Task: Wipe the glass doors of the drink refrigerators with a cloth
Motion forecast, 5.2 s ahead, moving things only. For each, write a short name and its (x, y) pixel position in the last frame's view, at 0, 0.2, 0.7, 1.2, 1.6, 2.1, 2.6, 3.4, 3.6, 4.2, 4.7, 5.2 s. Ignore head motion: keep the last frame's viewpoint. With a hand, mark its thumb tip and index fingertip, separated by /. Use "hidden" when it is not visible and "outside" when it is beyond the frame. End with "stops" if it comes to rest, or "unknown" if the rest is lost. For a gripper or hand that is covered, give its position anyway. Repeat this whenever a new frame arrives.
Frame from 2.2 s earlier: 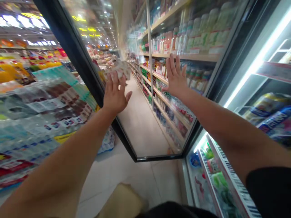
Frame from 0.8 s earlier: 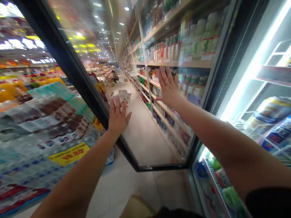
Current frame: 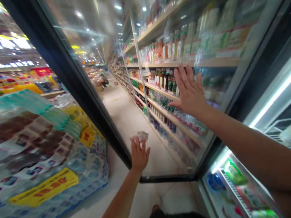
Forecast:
pale patterned cloth: (140, 137) (125, 112) (142, 88) (161, 10) (161, 68) (160, 94) (144, 48) (76, 25) (43, 0) outside hidden (63, 40)
black-framed glass refrigerator door: (155, 76) (150, 73) (153, 65) (144, 64) (139, 65) (138, 59) (134, 58) (152, 71) (151, 72) (149, 69) (145, 71) (161, 65)
left hand: (147, 144)/(143, 134) (135, 124)/(130, 115) (151, 105)/(149, 94) (182, 57)/(184, 29) (160, 90)/(169, 72) (138, 110)/(136, 96) (130, 121)/(121, 109) (126, 131)/(120, 124) (125, 129)/(120, 121) (125, 127)/(120, 119) (125, 125)/(119, 119) (126, 120)/(121, 110)
right hand: (169, 102)/(175, 70) (168, 101)/(175, 71) (175, 121)/(172, 112) (183, 125)/(174, 116) (185, 129)/(176, 120) (173, 98)/(156, 87) (170, 53)/(149, 15) (97, 44)/(63, 20) (69, 29)/(33, 13) outside unknown

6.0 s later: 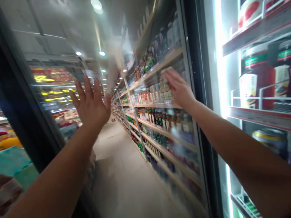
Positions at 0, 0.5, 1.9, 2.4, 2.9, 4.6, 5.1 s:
pale patterned cloth: (167, 76) (184, 105) (186, 134) (188, 159) (169, 170) hidden hidden
black-framed glass refrigerator door: (125, 112) (118, 113) (138, 117) hidden hidden (159, 137) (165, 142)
left hand: (110, 97)/(95, 81) (115, 143)/(104, 130) (115, 193)/(107, 186) unknown
right hand: (170, 91)/(160, 80) (183, 118)/(177, 106) (184, 148)/(180, 138) (191, 168)/(187, 160) (173, 182)/(168, 174) unknown

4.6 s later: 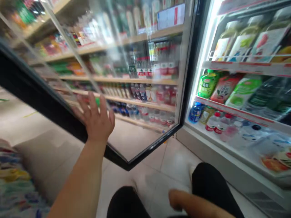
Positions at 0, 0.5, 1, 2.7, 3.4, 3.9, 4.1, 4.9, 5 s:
pale patterned cloth: hidden hidden hidden (139, 100) (128, 85) (103, 35) (89, 28) (98, 93) (86, 85)
black-framed glass refrigerator door: (121, 67) (129, 74) (114, 55) (126, 44) (127, 36) (124, 37) (123, 38) (119, 40) (118, 39)

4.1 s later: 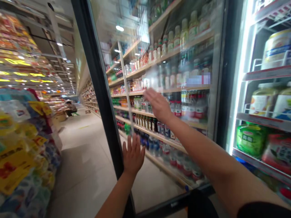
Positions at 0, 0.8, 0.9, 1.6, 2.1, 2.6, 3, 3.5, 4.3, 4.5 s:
pale patterned cloth: (149, 94) (139, 129) (135, 123) (135, 151) (136, 168) (147, 118) (151, 158) (151, 182) (157, 167) (155, 134)
left hand: (143, 146)/(138, 137) (145, 137)/(149, 127) (139, 130)/(144, 121) (137, 157)/(142, 147) (141, 175)/(145, 163) (147, 127)/(151, 118) (150, 161)/(157, 157) (148, 182)/(156, 180) (157, 167)/(163, 166) (151, 139)/(151, 129)
right hand: (156, 100)/(148, 89) (163, 127)/(169, 111) (162, 133)/(170, 115) (164, 137)/(169, 114) (164, 137)/(170, 115) (165, 138)/(170, 115) (167, 138)/(170, 115) (167, 138)/(170, 115) (168, 137)/(170, 115) (161, 144)/(153, 132)

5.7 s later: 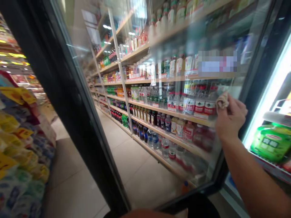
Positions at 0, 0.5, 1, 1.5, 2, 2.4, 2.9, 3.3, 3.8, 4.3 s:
pale patterned cloth: (223, 102) (237, 103) (228, 119) (216, 90) (187, 70) (190, 36) (224, 19) (120, 99) (120, 63) (176, 132)
black-framed glass refrigerator door: (159, 85) (149, 86) (148, 80) (147, 74) (149, 72) (152, 70) (156, 67) (160, 71) (167, 79) (164, 85)
right hand: (221, 105)/(227, 96) (234, 103)/(241, 98) (223, 125)/(231, 117) (216, 103)/(220, 89) (181, 88)/(187, 66) (189, 62)/(191, 33) (217, 35)/(225, 9) (131, 109)/(112, 102) (128, 82)/(106, 65) (178, 140)/(171, 134)

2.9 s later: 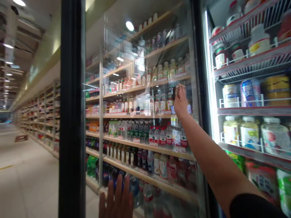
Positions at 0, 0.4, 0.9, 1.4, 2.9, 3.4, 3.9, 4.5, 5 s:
pale patterned cloth: (179, 90) (106, 145) (114, 115) (163, 174) hidden (160, 198) (167, 181) (156, 175) (155, 177)
black-framed glass refrigerator door: (141, 112) (144, 116) (150, 121) (148, 127) (144, 130) (143, 128) (144, 127) stops
left hand: (128, 191)/(129, 179) (127, 192)/(127, 181) (130, 217)/(132, 202) (127, 205)/(124, 189) (134, 191)/(128, 178) stops
right hand: (178, 97)/(179, 86) (117, 155)/(98, 150) (118, 129)/(101, 117) (166, 185)/(158, 179) unknown

